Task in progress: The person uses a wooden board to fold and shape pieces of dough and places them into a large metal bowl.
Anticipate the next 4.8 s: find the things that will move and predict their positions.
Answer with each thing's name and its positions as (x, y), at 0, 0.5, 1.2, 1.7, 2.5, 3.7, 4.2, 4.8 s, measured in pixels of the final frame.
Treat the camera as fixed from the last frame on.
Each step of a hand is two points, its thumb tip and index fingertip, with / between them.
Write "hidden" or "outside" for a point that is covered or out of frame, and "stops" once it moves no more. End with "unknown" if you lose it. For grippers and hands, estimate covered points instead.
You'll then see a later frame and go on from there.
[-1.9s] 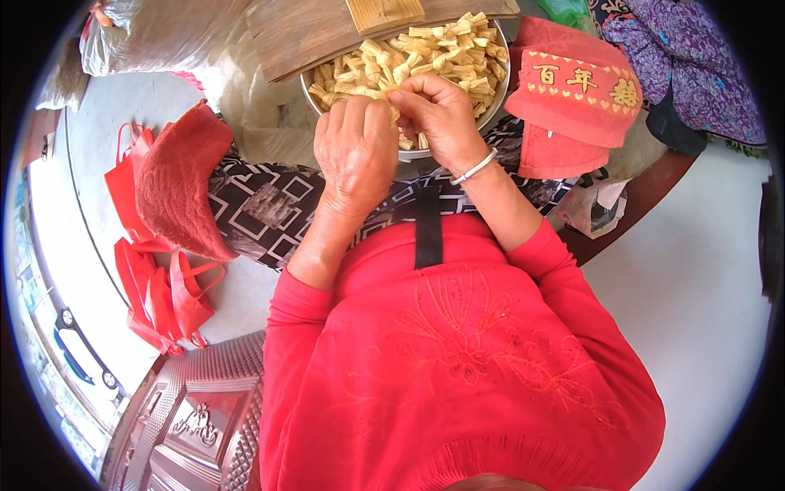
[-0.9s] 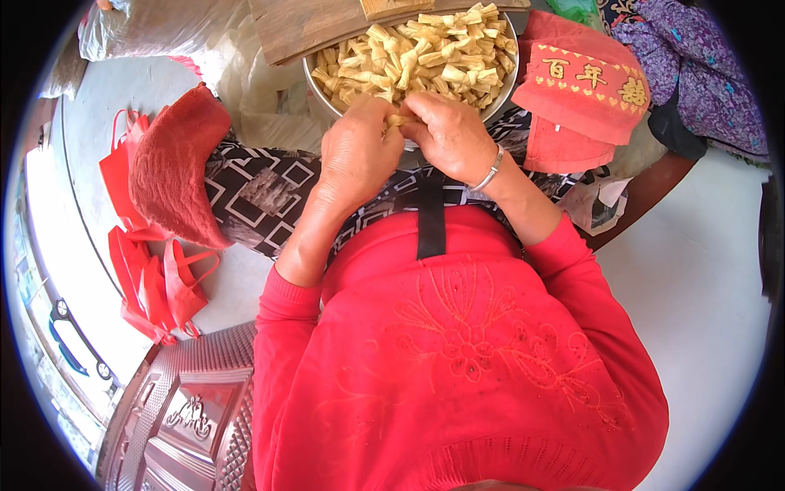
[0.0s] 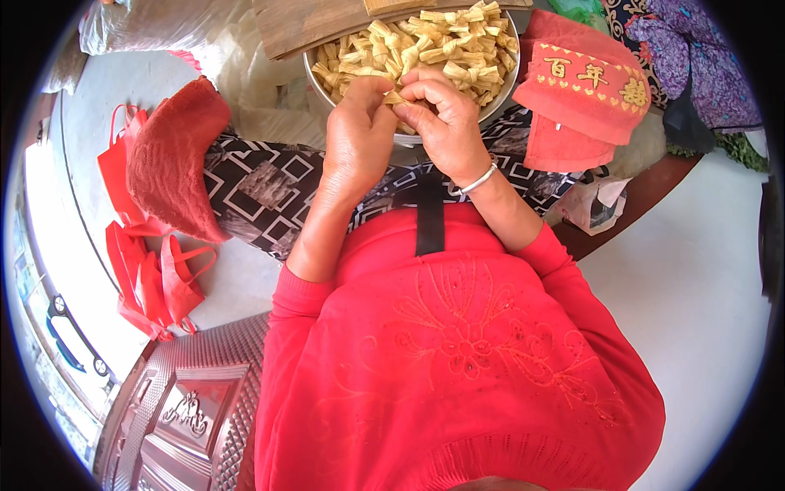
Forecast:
knotted yellow dough strip: (394, 97) (408, 97) hidden hidden (412, 102) hidden (533, 387) (396, 130)
left hand: (390, 105)/(387, 88) (390, 89)/(394, 83) (557, 471)/(572, 434) outside/(555, 486) (392, 122)/(382, 94) (604, 374)/(662, 330) (565, 318)/(621, 225) (424, 131)/(408, 121)
right hand: (400, 106)/(404, 99) (428, 95)/(404, 96) (517, 459)/(527, 465) (481, 473)/(466, 488) (448, 111)/(439, 96) (495, 450)/(462, 463) (518, 310)/(486, 301) (429, 116)/(420, 117)

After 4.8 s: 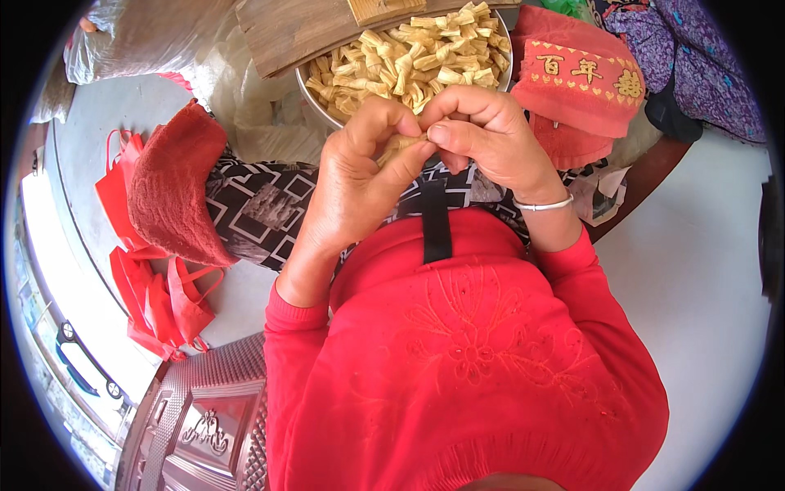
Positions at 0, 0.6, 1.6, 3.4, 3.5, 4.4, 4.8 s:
knotted yellow dough strip: (399, 146) (426, 122) (430, 158) outside outside outside outside
left hand: (427, 146)/(410, 137) (389, 120)/(400, 131) (416, 161)/(419, 156) outside outside outside outside
right hand: (431, 131)/(421, 131) (455, 99)/(442, 79) (448, 160)/(449, 157) outside outside outside outside

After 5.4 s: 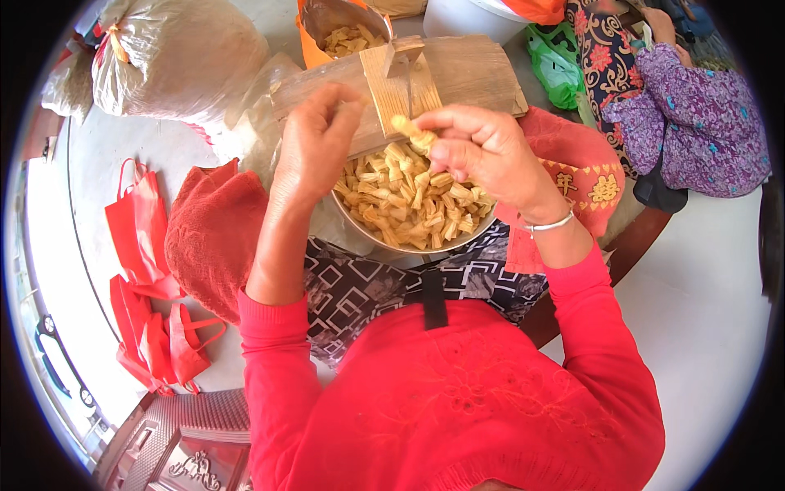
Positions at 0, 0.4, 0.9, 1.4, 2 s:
knotted yellow dough strip: (417, 134) (401, 172) (418, 142) hidden hidden
small yellow dough end piece: (332, 44) (319, 15) hidden hidden hidden
left hand: (351, 107)/(354, 105) (324, 63)/(308, 43) (406, 148)/(404, 162) (409, 167)/(388, 166) (423, 210)/(436, 174)
right hand: (432, 147)/(412, 127) (415, 185)/(398, 164) (430, 147)/(421, 121) (456, 119)/(453, 110) (447, 170)/(446, 139)

